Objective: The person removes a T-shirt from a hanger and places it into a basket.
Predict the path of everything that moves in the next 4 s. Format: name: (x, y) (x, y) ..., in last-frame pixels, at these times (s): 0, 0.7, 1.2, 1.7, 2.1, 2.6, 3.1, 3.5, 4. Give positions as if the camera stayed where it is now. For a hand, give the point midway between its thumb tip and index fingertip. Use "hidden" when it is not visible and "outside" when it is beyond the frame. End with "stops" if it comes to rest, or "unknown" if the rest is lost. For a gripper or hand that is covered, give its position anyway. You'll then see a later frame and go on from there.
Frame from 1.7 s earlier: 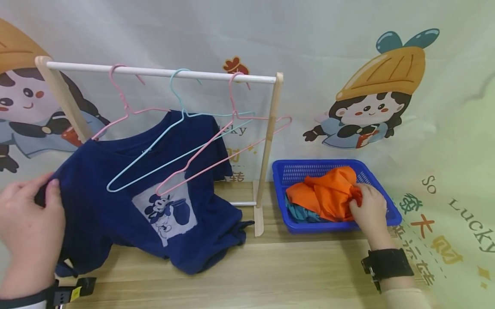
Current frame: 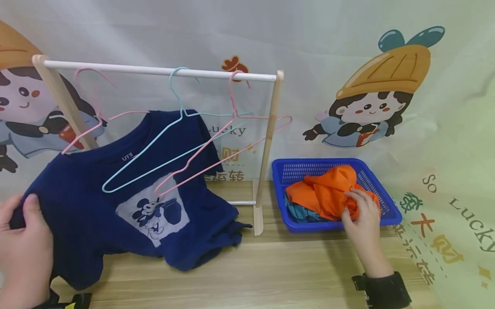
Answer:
navy printed T-shirt: (131, 199) (125, 230) (128, 240) (144, 243) (158, 246) (195, 249) (220, 255) (227, 258) (225, 261)
pink wire hanger: (106, 127) (87, 170) (102, 202) (131, 216) (158, 228) (207, 230) (256, 239) (267, 241) (269, 239)
left hand: (38, 190) (33, 235) (37, 251) unknown
right hand: (333, 198) (331, 201) (330, 202) (329, 204) (327, 204) (305, 210) (262, 235) (257, 241) (268, 235)

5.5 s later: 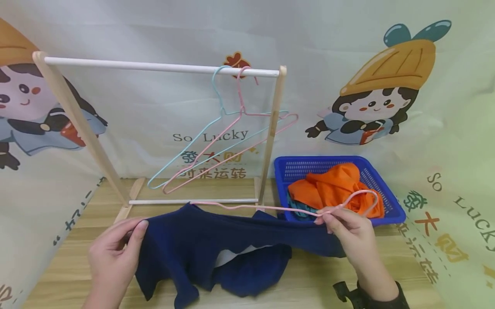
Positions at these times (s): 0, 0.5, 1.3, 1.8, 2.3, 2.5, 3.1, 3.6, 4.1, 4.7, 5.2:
navy printed T-shirt: (226, 245) (224, 252) (245, 265) (240, 261) stops
pink wire hanger: (306, 213) (301, 205) (274, 240) (249, 226) (204, 215) (177, 198) (81, 148) (62, 145) (93, 132) (128, 117) (155, 118)
left hand: (148, 217) (159, 218) (209, 240) (174, 229) (123, 222) (98, 218) (39, 214) (26, 212) unknown
right hand: (312, 209) (305, 206) (273, 229) (290, 222) (301, 219) (300, 218) (294, 221) (273, 228) (263, 238) (250, 249) (241, 246)

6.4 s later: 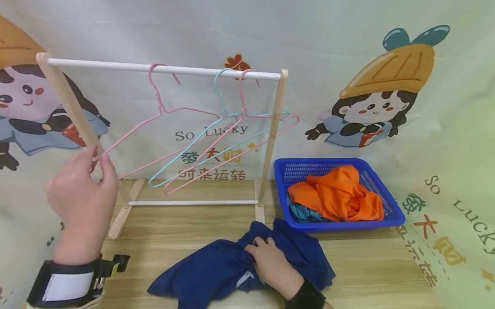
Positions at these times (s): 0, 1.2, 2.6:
navy printed T-shirt: (244, 264) (247, 237) (324, 172)
left hand: (103, 148) (200, 225) (202, 233)
right hand: (243, 250) (264, 219) (334, 161)

